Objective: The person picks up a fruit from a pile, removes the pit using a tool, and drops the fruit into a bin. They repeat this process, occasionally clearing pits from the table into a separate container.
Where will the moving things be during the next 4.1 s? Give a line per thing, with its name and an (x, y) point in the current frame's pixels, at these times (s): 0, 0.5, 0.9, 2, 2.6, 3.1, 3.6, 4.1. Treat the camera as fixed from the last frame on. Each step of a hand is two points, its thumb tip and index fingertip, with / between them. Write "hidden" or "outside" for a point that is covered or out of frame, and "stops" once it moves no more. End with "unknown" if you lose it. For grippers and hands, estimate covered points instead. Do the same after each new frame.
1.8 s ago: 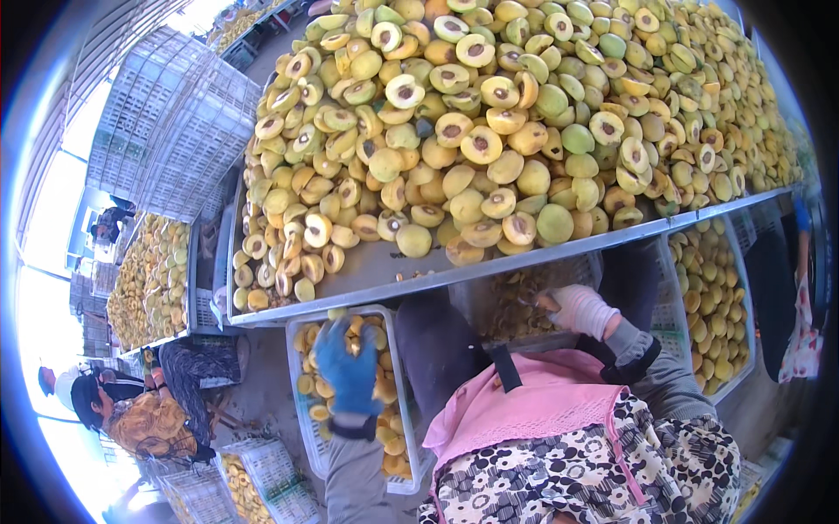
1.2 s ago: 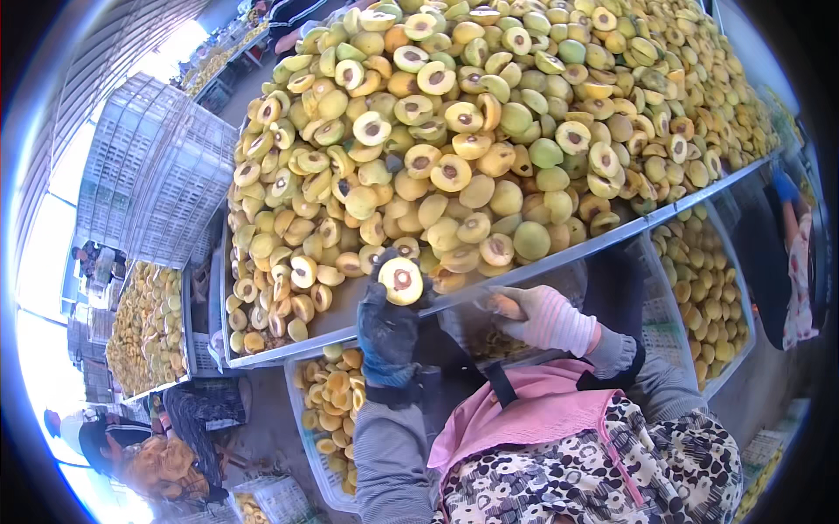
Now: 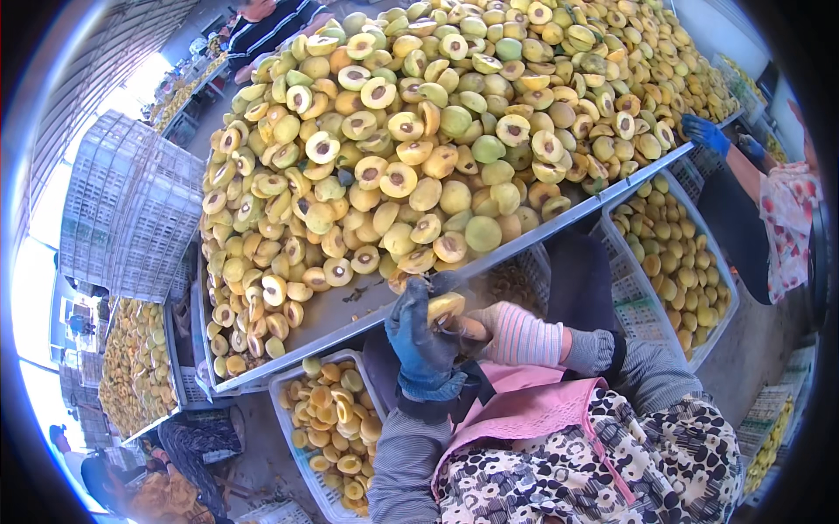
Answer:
wooden-handled pitting tool: (464, 326) (496, 326) (493, 316) (445, 299) (465, 320) (509, 313) (517, 314) (508, 321)
yellow peach half: (444, 309) (383, 357) hidden hidden hidden hidden hidden hidden
yellow peach half: hidden (394, 249) (394, 249) (394, 294) (442, 301) (335, 398) hidden hidden
left hand: (426, 294)/(434, 278) (380, 349)/(384, 340) (398, 259)/(376, 236) (391, 290)/(381, 266) (431, 308)/(412, 288) (317, 395)/(322, 388) (329, 350)/(311, 357) (318, 377)/(296, 375)
right hand: (464, 344)/(457, 329) (511, 339)/(505, 333) (505, 319)/(510, 314) (456, 315)/(439, 276) (455, 340)/(449, 327) (507, 340)/(497, 334) (517, 337)/(509, 332) (510, 341)/(508, 335)

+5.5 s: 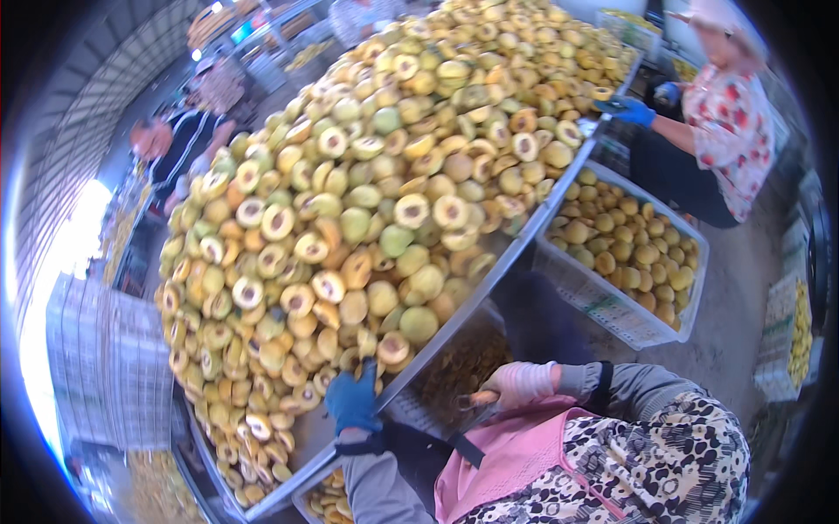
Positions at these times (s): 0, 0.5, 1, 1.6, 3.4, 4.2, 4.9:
wooden-handled pitting tool: (478, 398) (469, 396) (465, 390) (430, 389) (472, 390) (420, 392) (434, 382)
yellow peach half: hidden hidden (326, 389) (377, 401) (360, 491) hidden hidden
orange-yellow peach half: hidden hidden hidden hidden (366, 384) (354, 401) (410, 400)
left hand: (372, 361)/(351, 373) (379, 363)/(345, 349) (345, 386)/(323, 375) (402, 389)/(361, 376) (366, 482)/(351, 471) (338, 397)/(343, 373) (406, 390)/(384, 373)
right hand: (488, 410)/(491, 401) (487, 402)/(478, 400) (489, 399)/(482, 397) (437, 401)/(415, 375) (487, 396)/(491, 390) (431, 401)/(415, 383) (452, 378)/(426, 367)

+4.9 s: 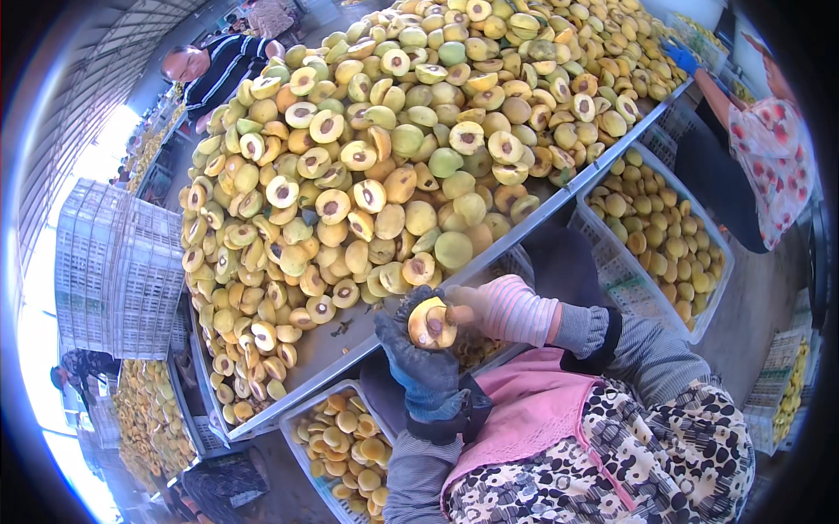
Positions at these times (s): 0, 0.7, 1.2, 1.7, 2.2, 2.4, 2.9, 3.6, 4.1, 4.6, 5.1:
wooden-handled pitting tool: (455, 316) (464, 336) (487, 337) (482, 344) (477, 327) (457, 312) (437, 321) (476, 339) (480, 342) (486, 339) (487, 345)
yellow-green peach half: (395, 276) (395, 276) (395, 276) (395, 276) (374, 283) (358, 295) (402, 326) (367, 384) hidden hidden hidden
small pale peach half: hidden hidden hidden hidden hidden hidden (382, 284) (382, 284) (358, 312) (332, 343) hidden
left hand: (431, 312)/(410, 292) (420, 317)/(407, 294) (327, 405)/(335, 408) (392, 295)/(367, 273) (379, 294)/(366, 272) (361, 301)/(353, 279) (407, 312)/(396, 293) (360, 365)/(366, 359) (403, 299)/(380, 277) (319, 336)/(329, 319) (335, 356)/(313, 343)
right hand: (474, 314)/(450, 298) (465, 350)/(467, 341) (505, 344)/(503, 339) (500, 346)/(504, 345) (489, 336)/(486, 329) (465, 329)/(453, 308) (453, 328)/(435, 308) (488, 363)/(480, 361) (498, 349)/(498, 344) stops

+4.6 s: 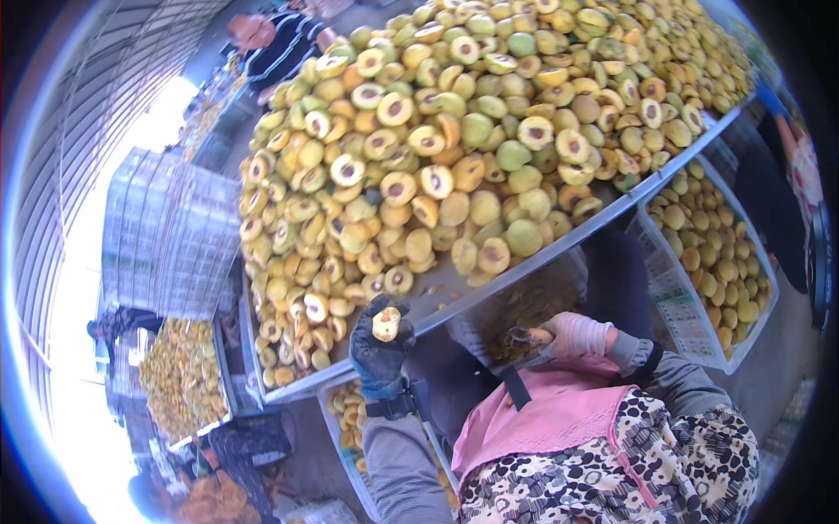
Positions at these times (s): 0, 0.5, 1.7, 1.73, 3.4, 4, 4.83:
wooden-handled pitting tool: (534, 335) (533, 342) (506, 309) (506, 309) (533, 335) (535, 319) (510, 310)
pale green peach half: (397, 279) (397, 279) (474, 315) (475, 316) hidden hidden hidden
yellow peach half: (418, 245) (418, 245) (418, 245) (418, 245) (418, 245) (415, 248) (472, 310)
left hand: (372, 313)/(383, 298) (385, 334)/(364, 319) (491, 309)/(465, 280) (493, 309)/(469, 281) (377, 393)/(370, 380) (416, 255)/(410, 237) (450, 303)/(462, 278)
right hand: (542, 349)/(546, 345) (545, 352)/(547, 346) (518, 329)/(502, 287) (521, 329)/(503, 288) (550, 340)/(531, 338) (540, 326)/(539, 318) (514, 323)/(505, 298)

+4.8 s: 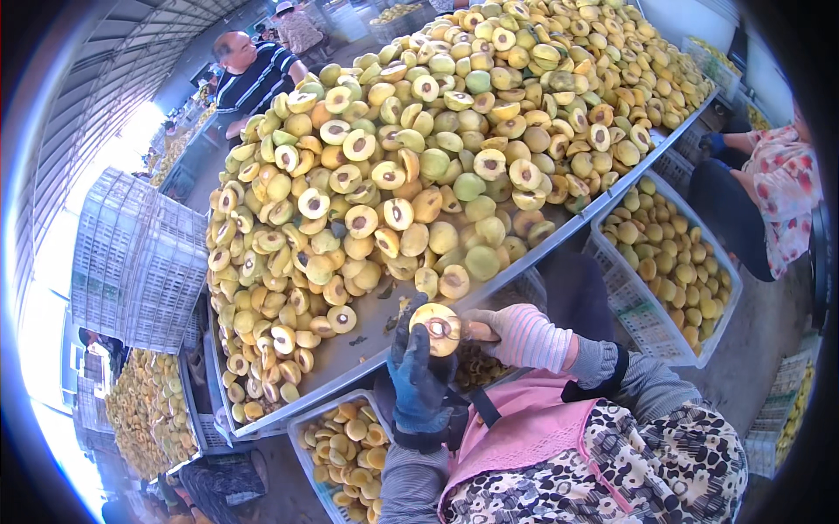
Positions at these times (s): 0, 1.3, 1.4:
wooden-handled pitting tool: (472, 330) (509, 365) (508, 361)
yellow peach half: (435, 329) (482, 353) (475, 349)
left hand: (414, 324)/(424, 302) (456, 335)/(467, 318) (462, 334)/(460, 314)
right hand: (477, 342)/(466, 319) (500, 393)/(480, 378) (501, 389)/(484, 377)

